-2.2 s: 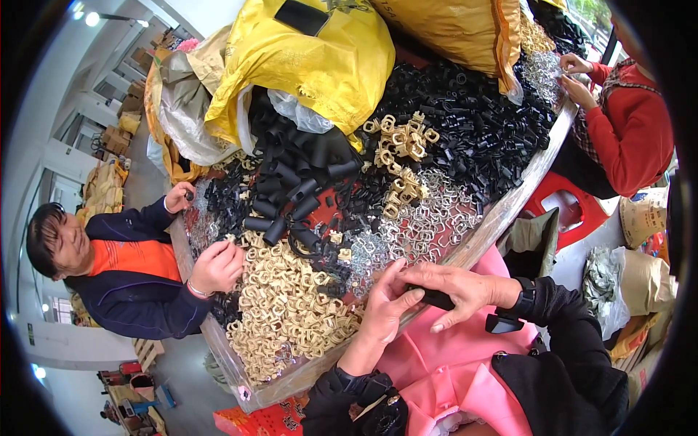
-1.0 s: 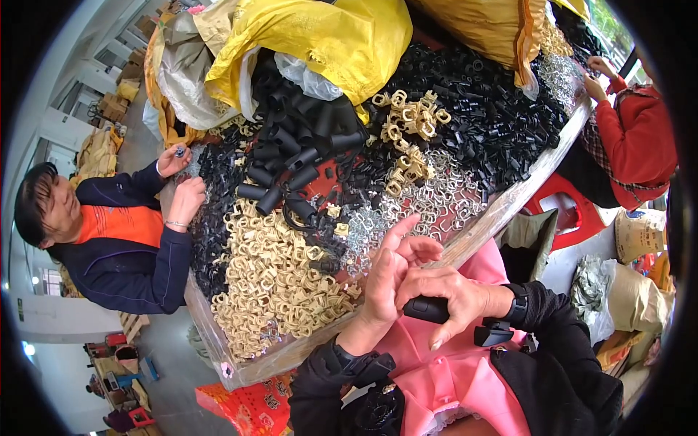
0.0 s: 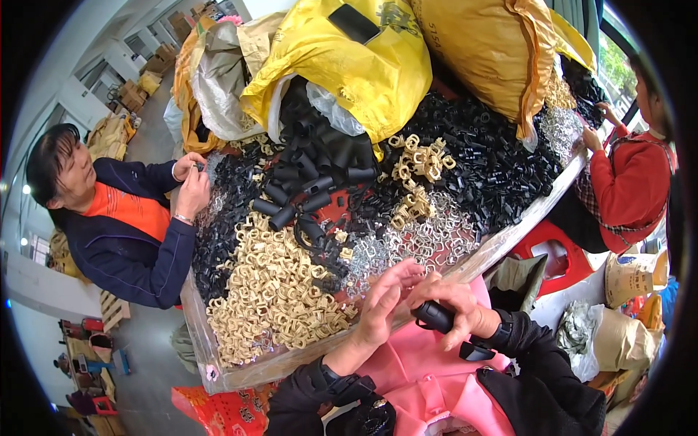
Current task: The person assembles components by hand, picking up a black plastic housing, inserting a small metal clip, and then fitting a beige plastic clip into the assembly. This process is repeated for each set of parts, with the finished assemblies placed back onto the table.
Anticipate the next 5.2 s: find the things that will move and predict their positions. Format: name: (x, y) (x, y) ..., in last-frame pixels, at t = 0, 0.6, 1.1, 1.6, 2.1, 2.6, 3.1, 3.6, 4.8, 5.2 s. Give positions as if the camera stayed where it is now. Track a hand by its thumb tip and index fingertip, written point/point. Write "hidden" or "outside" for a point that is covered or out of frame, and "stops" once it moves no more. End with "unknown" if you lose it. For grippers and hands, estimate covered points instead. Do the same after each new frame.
black cylindrical plastic housing: (434, 316) (430, 346) (412, 283) (331, 295) (303, 298) (273, 287) (277, 287) (277, 291) hidden hidden
left hand: (398, 290)/(415, 259) (424, 317)/(444, 267) (415, 283)/(413, 268) (336, 297)/(331, 276) (305, 297)/(301, 278) (282, 291)/(272, 269) (287, 290)/(278, 270) (286, 293)/(280, 273) (429, 190)/(425, 171) (408, 180)/(402, 166)
right hand: (438, 356)/(418, 299) (427, 376)/(410, 336) (409, 316)/(413, 262) (433, 289)/(439, 252) (432, 285)/(432, 262) (433, 282)/(432, 270) (436, 283)/(433, 272) (435, 283)/(433, 272) (431, 288)/(430, 277) (441, 286)/(439, 277)

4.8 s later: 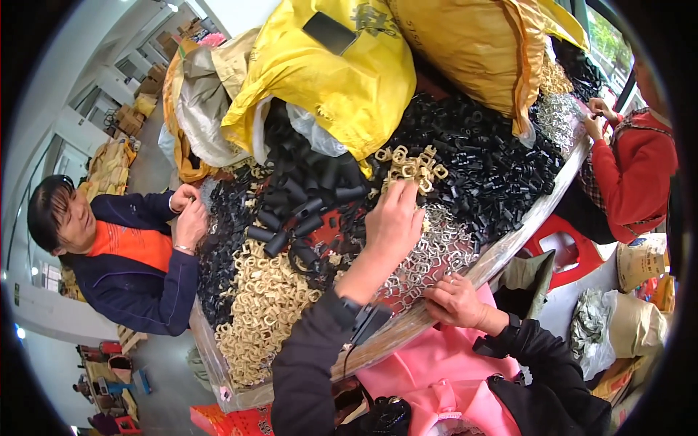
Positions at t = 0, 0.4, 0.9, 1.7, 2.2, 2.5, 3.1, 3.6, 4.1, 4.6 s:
black plastic inner body: hidden hidden hidden (342, 317) (352, 317) (378, 306) (298, 311) (305, 300) (270, 309) (255, 325)
left hand: (421, 207)/(415, 187) (401, 195)/(393, 181) (404, 213)/(398, 197) (332, 315)/(346, 299) (363, 326)/(368, 303) (393, 309)/(388, 299) (306, 308)/(296, 305) (310, 305)/(302, 299) (278, 303)/(281, 299) (256, 319)/(264, 313)
right hand: (431, 304)/(429, 294) (439, 303)/(437, 295) (453, 155)/(455, 143) (407, 295)/(405, 290) (392, 288)/(393, 283) (394, 294)/(397, 299) (391, 284)/(392, 286) (390, 290)/(392, 284) (323, 305)/(315, 288) (264, 322)/(250, 305)

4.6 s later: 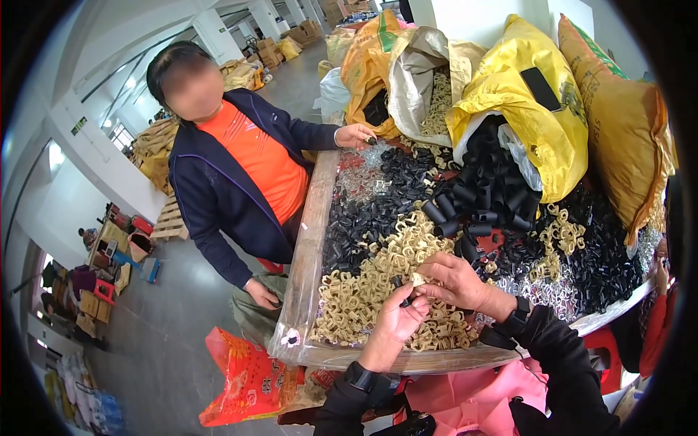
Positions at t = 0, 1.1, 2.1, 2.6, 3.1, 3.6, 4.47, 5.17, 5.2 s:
black plastic inner body: (400, 289) (467, 319) (481, 321) (480, 320) (480, 322) (510, 336) (528, 338) (523, 324) (523, 324)
left hand: (408, 284)/(417, 282) (465, 325)/(472, 319) (496, 322)/(495, 320) (478, 322)/(488, 310) (472, 321)/(484, 310) (503, 333)/(510, 329) (523, 339)/(528, 337) (517, 328)/(523, 326) (517, 328)/(523, 325)
right hand: (422, 290)/(420, 268) (535, 319)/(536, 310) (510, 319)/(514, 316) (499, 323)/(504, 320) (499, 322)/(505, 320) (522, 342)/(526, 335) (536, 341)/(540, 335) (553, 300)/(552, 303) (552, 301)/(550, 305)

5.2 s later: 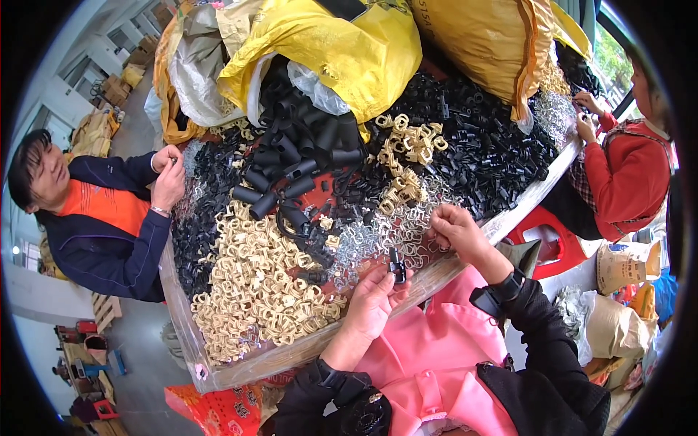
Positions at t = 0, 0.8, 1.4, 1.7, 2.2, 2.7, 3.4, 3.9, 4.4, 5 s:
black plastic inner body: (397, 267) (396, 265) (403, 273) (402, 275) (401, 278) (397, 275) (411, 282) (410, 285) (383, 279) (372, 272)
small metal clip: hidden (416, 259) (413, 269) (412, 269) (414, 269) (413, 267) (414, 286) (399, 283) (386, 280) (374, 273)
left hand: (389, 276)/(399, 268) (388, 276)/(395, 261) (389, 283)/(406, 269) (391, 285)/(407, 271) (389, 288)/(399, 274) (388, 286)/(399, 272) (399, 289)/(410, 278) (403, 290)/(413, 282) (377, 288)/(386, 280) (364, 282)/(371, 273)
right hand: (431, 222)/(432, 227) (417, 264)/(420, 273) (421, 267)/(419, 275) (420, 268)/(418, 278) (421, 269)/(422, 275) (418, 269)/(417, 274) (423, 288)/(425, 283) (423, 294)/(423, 289) (411, 258)/(415, 250) (382, 201)/(389, 197)

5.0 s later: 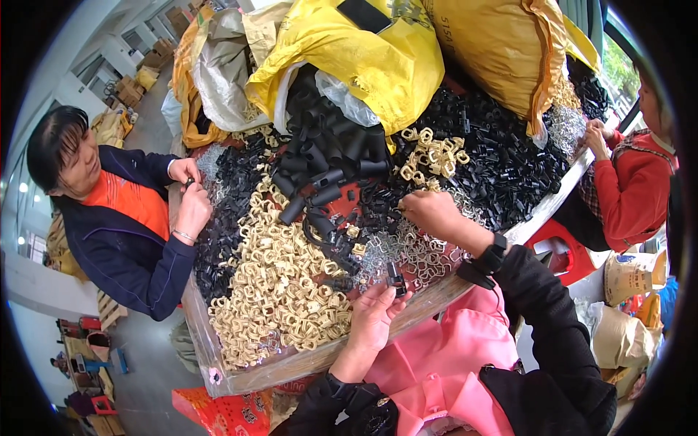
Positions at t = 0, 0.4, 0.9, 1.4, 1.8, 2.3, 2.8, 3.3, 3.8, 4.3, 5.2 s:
black plastic inner body: (396, 280) (393, 272) (408, 272) (414, 277) (414, 280) (396, 280) (383, 291) (380, 284) (395, 281) (400, 282) (390, 290)
beige plastic clip: hidden (414, 253) (421, 274) (421, 290) (419, 292) (399, 290) (384, 298) (383, 291) (396, 290) (403, 290) (382, 292)
small black plastic button: hidden hidden hidden hidden hidden hidden hidden (403, 250) (408, 288) (408, 290) hidden
left hand: (389, 290)/(395, 281) (389, 282)/(394, 270) (402, 283)/(406, 271) (410, 293)/(414, 279) (410, 297)/(414, 283) (394, 295)/(398, 286) (377, 302)/(385, 294) (379, 295)/(384, 286) (397, 295)/(397, 283) (399, 296)/(401, 283) (384, 296)/(394, 291)
right hand: (406, 212)/(413, 208) (416, 249)/(419, 258) (427, 270)/(424, 268) (429, 287)/(426, 288) (423, 288)/(422, 291) (404, 284)/(406, 282) (393, 222)/(397, 215) (408, 245)/(407, 250) (420, 281)/(417, 286) (414, 301)/(419, 300) (402, 293)/(395, 278)

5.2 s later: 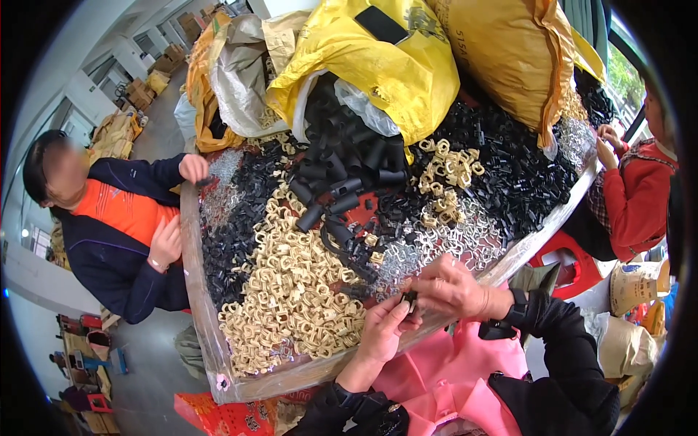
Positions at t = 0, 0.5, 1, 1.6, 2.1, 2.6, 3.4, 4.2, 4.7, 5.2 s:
black plastic inner body: (409, 299) (389, 291) hidden hidden hidden hidden hidden hidden hidden hidden
black cylindrical plastic housing: hidden (388, 184) (430, 271) (447, 308) (436, 311) (450, 314) (448, 312) (474, 315) (520, 301) (468, 314)
left hand: (402, 305)/(412, 299) (381, 301)/(385, 289) (402, 292)/(406, 279) (424, 312)/(424, 298) (424, 310)/(423, 298) (437, 319)/(411, 273) (441, 321)/(419, 280) (433, 306)/(426, 280) (452, 315)/(450, 295) (478, 336)/(475, 309)
right hand: (421, 301)/(416, 286) (400, 190)/(398, 175) (435, 287)/(427, 252) (450, 323)/(440, 298) (436, 325)/(434, 296) (452, 344)/(428, 288) (456, 335)/(433, 284) (476, 319)/(457, 308) (517, 309)/(510, 288) (468, 329)/(466, 297)

